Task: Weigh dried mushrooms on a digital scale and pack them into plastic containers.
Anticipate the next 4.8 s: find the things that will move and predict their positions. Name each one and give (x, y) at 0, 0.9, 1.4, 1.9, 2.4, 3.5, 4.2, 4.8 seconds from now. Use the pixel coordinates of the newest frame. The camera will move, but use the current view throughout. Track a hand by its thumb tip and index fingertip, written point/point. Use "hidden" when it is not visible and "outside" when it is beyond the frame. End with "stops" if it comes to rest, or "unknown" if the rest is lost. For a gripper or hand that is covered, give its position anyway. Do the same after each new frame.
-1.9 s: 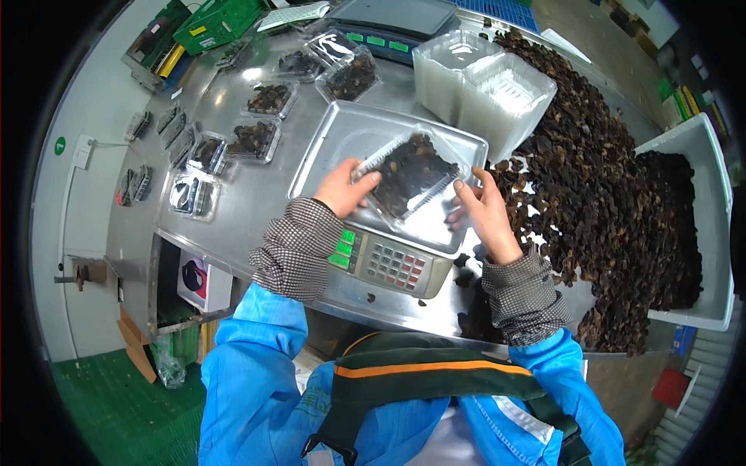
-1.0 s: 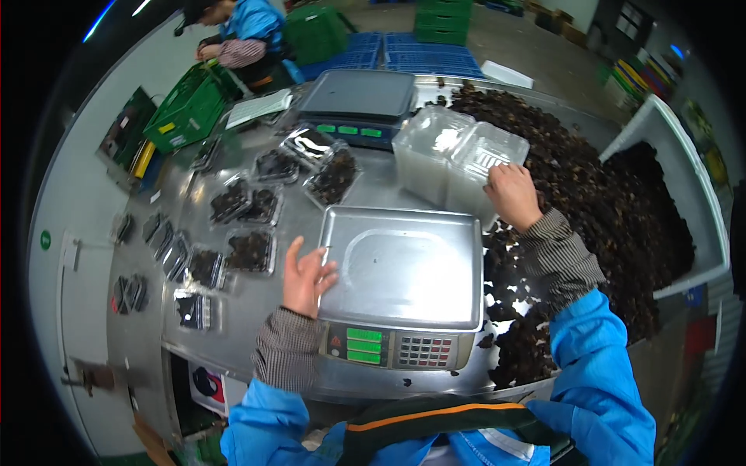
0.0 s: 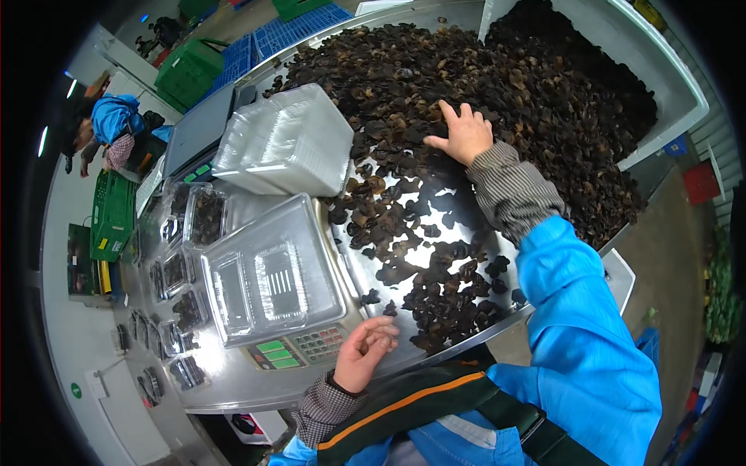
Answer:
handful of dark dried mushrooms: hidden hidden hidden hidden (449, 240) (268, 281) (267, 288) (267, 288)
left hand: (386, 341)/(389, 321) (424, 285)/(420, 268) (442, 292)/(438, 276) (433, 268)/(425, 249) (436, 266)/(433, 217) (278, 306)/(249, 273) (249, 331)/(238, 321) (240, 348)/(237, 339)
right hand: (429, 141)/(444, 104) (465, 219)/(472, 185) (462, 183)/(465, 175) (615, 256)/(610, 256) (460, 266)/(452, 223) (290, 275)/(258, 247) (282, 270)/(286, 249) (284, 273)/(288, 256)

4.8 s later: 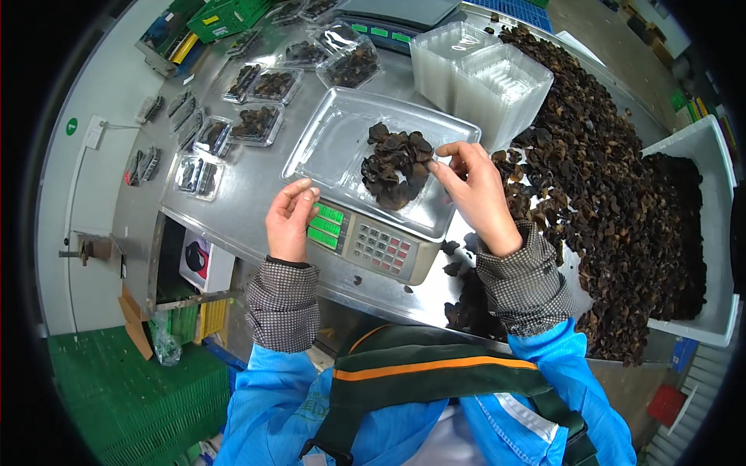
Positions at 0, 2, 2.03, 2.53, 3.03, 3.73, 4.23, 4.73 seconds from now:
clear plastic clamshell container: (375, 161) (328, 158) (319, 146) (269, 66) (269, 66) hidden hidden hidden
clear plastic clamshell container: hidden hidden hidden (490, 69) (383, 153) (393, 159) stops
handful of dark dried mushrooms: (396, 165) (329, 154) (319, 143) (269, 66) (269, 66) hidden hidden hidden
left hand: (308, 191)/(308, 181) (292, 153)/(305, 146) (281, 147)/(295, 140) (315, 136)/(319, 125) (399, 258)/(418, 238) (436, 292)/(440, 272) (447, 297)/(450, 283) (420, 293)/(426, 279)
right hand: (433, 168)/(442, 159) (426, 119)/(432, 110) (434, 111)/(444, 97) (491, 105)/(502, 100) (401, 205)/(412, 193) (598, 280)/(620, 280) (577, 272)/(604, 260) (517, 278)/(548, 265)

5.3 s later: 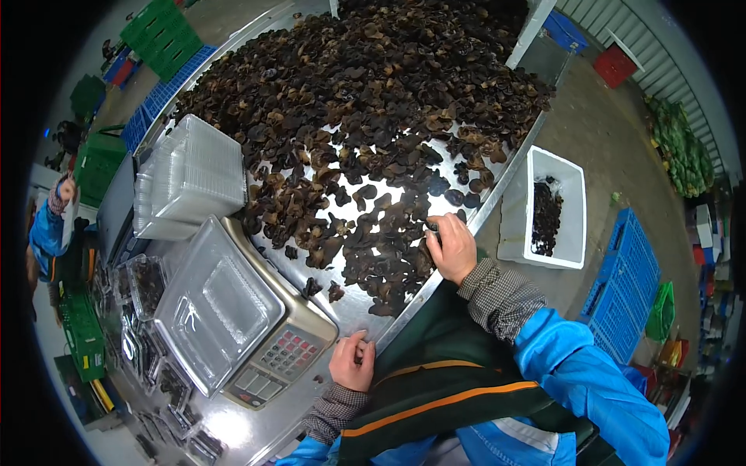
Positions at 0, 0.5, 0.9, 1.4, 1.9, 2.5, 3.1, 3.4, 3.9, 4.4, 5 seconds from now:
left hand: (369, 344)/(362, 334) (378, 345)/(371, 337) (381, 345)/(372, 336) (375, 344)/(371, 339) (371, 339)/(352, 316) (387, 310)/(354, 269) (389, 301)/(348, 261) (390, 302)/(352, 260) (392, 297)/(357, 259) (396, 291)/(355, 255) (398, 271)/(369, 221)
right hand: (429, 235)/(433, 222) (430, 232)/(432, 221) (345, 237)/(342, 218) (387, 225)/(389, 211) (593, 171)/(581, 178) (420, 198)/(421, 162) (380, 228)/(372, 190) (461, 128)/(463, 119) (567, 126)/(561, 136) (397, 217)/(397, 184) (423, 249)/(397, 208)

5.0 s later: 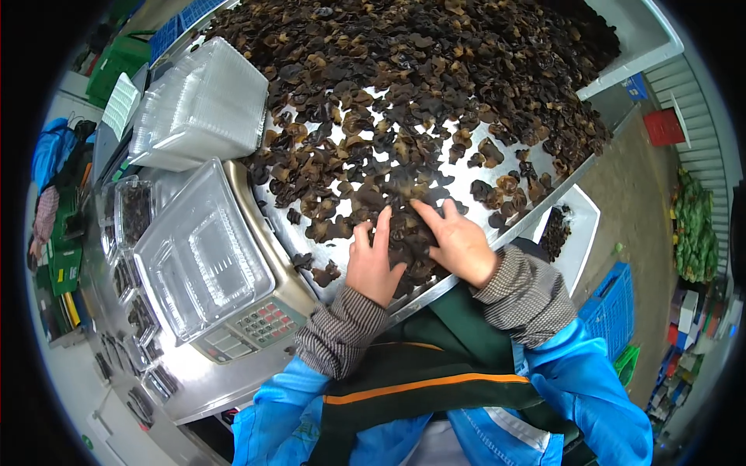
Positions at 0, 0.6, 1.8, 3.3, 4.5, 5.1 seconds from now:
clear plastic clamshell container: (203, 259) (203, 259) (203, 259) (213, 253) stops
handful of dark dried mushrooms: (408, 239) (271, 237) (185, 276) stops
left hand: (399, 268)/(386, 210) (275, 256)/(235, 207) (183, 297)/(143, 267) (226, 302)/(200, 294) (161, 323)/(160, 304) (187, 318)/(182, 301)
right hand: (431, 253)/(419, 204) (281, 241)/(259, 197) (261, 230)/(256, 218) (213, 182)/(229, 177) (208, 260)/(205, 252) (346, 192)/(339, 186)

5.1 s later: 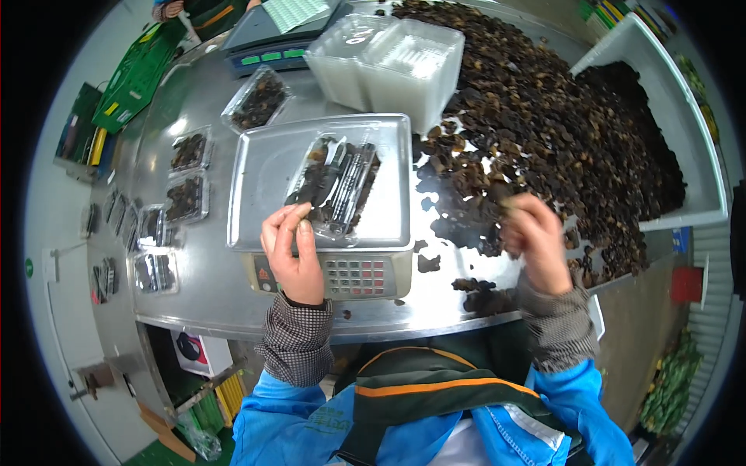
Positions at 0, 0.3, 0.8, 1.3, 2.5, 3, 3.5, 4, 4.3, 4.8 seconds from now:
clear plastic clamshell container: (335, 185) (332, 179) (333, 176) (337, 178) (214, 96) stops
clear plastic clamshell container: hidden hidden hidden hidden (388, 46) (327, 153) (322, 183) stops
handful of dark dried mushrooms: (335, 185) (335, 185) (328, 178) (334, 179) (214, 96) stops
handful of dark dried mushrooms: hidden hidden hidden hidden hidden hidden (491, 218) (483, 207) (492, 205) (337, 177)
left hand: (300, 224)/(303, 205) (352, 237)/(350, 219) (329, 233)/(297, 220) (326, 237)/(283, 214) (187, 171)/(199, 177) (393, 291)/(408, 280) (450, 253)/(446, 208) (468, 224)/(481, 189) (479, 217)/(488, 184) (336, 200)/(328, 153)
right hand: (512, 211)/(504, 205) (622, 308)/(614, 301) (371, 141)/(377, 146) (393, 155)/(394, 149) (408, 89)/(412, 81) (357, 194)/(359, 190) (531, 233)/(553, 194) (487, 225)/(494, 189) (492, 213)/(491, 184) (357, 202)/(348, 141)

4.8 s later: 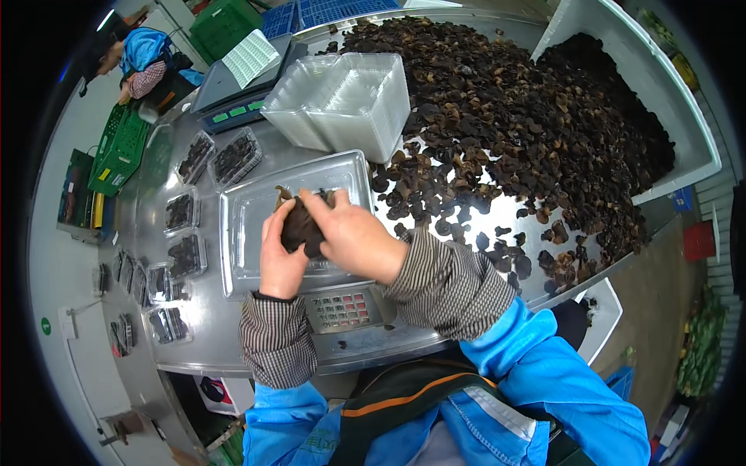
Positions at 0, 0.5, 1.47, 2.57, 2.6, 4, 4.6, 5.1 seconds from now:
clear plastic clamshell container: (291, 227) (291, 227) (291, 227) (314, 222) (311, 222) (161, 192) stops
clear plastic clamshell container: hidden hidden hidden hidden hidden (341, 84) (299, 207) (300, 239)
left hand: (309, 243)/(293, 202) (305, 249)/(296, 219) (263, 283)/(255, 271) (292, 262)/(283, 246) (330, 264)/(312, 247) (182, 219)/(197, 213) (368, 332)/(391, 314) (415, 268)/(404, 250)
right hand: (325, 243)/(305, 189) (440, 214)/(441, 178) (349, 199)/(348, 188) (373, 168)/(376, 168) (366, 159)/(369, 162) (362, 123)/(371, 117) (339, 260)/(337, 250) (538, 162)/(556, 141)

